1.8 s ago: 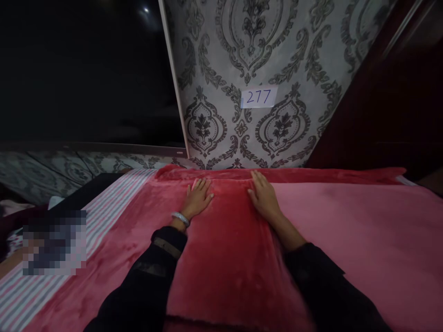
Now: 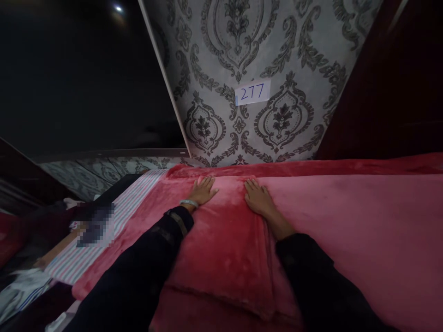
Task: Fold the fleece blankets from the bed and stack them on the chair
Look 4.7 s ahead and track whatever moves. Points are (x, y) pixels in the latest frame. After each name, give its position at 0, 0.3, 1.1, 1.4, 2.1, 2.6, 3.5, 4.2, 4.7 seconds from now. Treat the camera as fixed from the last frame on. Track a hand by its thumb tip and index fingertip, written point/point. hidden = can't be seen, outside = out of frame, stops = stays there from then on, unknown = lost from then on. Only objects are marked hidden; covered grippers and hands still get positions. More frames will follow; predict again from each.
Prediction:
pink-red fleece blanket: (301, 231) (301, 231) (301, 231) (301, 231) (301, 231) (301, 231) (301, 231) (357, 263) (351, 258)
left hand: (218, 189)/(215, 179) (216, 191)/(212, 182) (220, 221)/(215, 202) (199, 227)/(200, 209) (249, 266)/(247, 237) (194, 268)/(194, 244) (198, 278)/(199, 254) (241, 272)/(246, 272) (242, 276)/(246, 274)
right hand: (247, 194)/(243, 183) (249, 190)/(244, 179) (237, 187)/(240, 179) (239, 186)/(241, 178) (241, 229)/(246, 209) (242, 227)/(242, 208) (282, 274)/(265, 250) (280, 285)/(276, 287) (268, 308)/(256, 283)

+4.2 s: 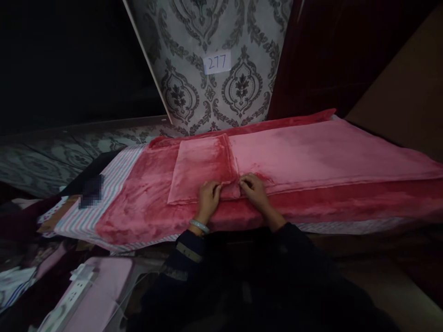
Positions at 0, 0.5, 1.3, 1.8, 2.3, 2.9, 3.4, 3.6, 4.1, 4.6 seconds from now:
pink-red fleece blanket: (277, 164) (273, 161) (272, 162) (272, 161) (271, 160) (268, 160) stops
left hand: (219, 185)/(222, 187) (220, 185)/(223, 186) (227, 194)/(230, 189) (230, 194)/(232, 191) (234, 196)/(234, 194) (204, 188)/(199, 175) (208, 189)/(207, 176) (209, 188)/(208, 176) (169, 192)/(168, 187) (180, 191)/(176, 183)
right hand: (241, 183)/(239, 185) (236, 198)/(228, 189) (240, 180)/(235, 174) (227, 156)/(229, 149) (230, 156)/(228, 147) (212, 153)/(219, 144) (211, 177)/(215, 162) (215, 186)/(217, 171) (227, 192)/(225, 179) (227, 200)/(226, 181)

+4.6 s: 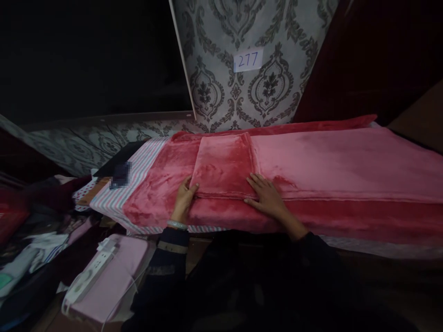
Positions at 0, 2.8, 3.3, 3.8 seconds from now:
pink-red fleece blanket: (294, 164) (289, 162) (303, 144) (273, 171)
right hand: (244, 198)/(245, 180) (231, 180)/(225, 166) (232, 138)/(224, 117) (194, 198)/(184, 184)

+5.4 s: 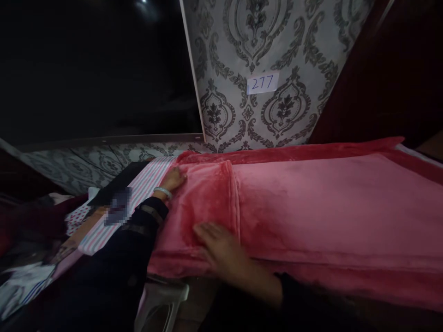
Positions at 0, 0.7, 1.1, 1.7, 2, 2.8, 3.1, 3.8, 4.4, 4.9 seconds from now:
pink-red fleece blanket: hidden (282, 203) (284, 204) (283, 204) (283, 204) (283, 204) (283, 204) (290, 206) (292, 209) (299, 210)
right hand: (201, 247)/(193, 230) (229, 193)/(226, 181) (236, 190)/(230, 190) (212, 178)/(219, 169) (212, 178)/(219, 169) (220, 205)/(218, 189) (230, 214)/(227, 197) (242, 265)/(231, 248) (246, 274)/(234, 255) (247, 274)/(233, 256)

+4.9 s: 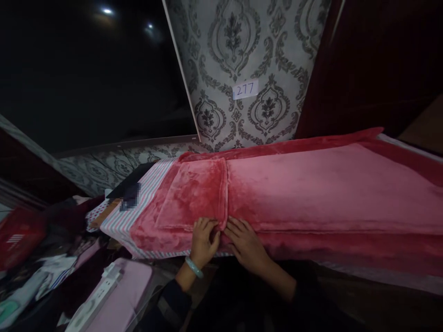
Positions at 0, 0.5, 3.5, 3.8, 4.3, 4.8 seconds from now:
pink-red fleece blanket: (273, 191) (268, 193) (261, 183) (263, 181) (267, 177) (274, 175)
left hand: (216, 229)/(220, 225) (224, 212)/(223, 199) unknown
right hand: (230, 243)/(218, 229) (237, 248)/(228, 237) outside outside outside outside

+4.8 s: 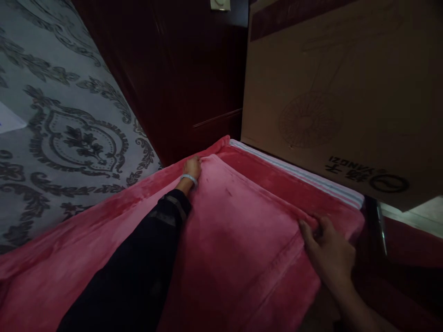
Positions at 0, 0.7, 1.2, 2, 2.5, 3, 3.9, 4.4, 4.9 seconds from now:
pink-red fleece blanket: (142, 258) (145, 282) (143, 301) hidden hidden outside outside outside outside
left hand: (200, 164)/(201, 165) (233, 206)/(225, 188) (183, 235)/(173, 214) outside unknown

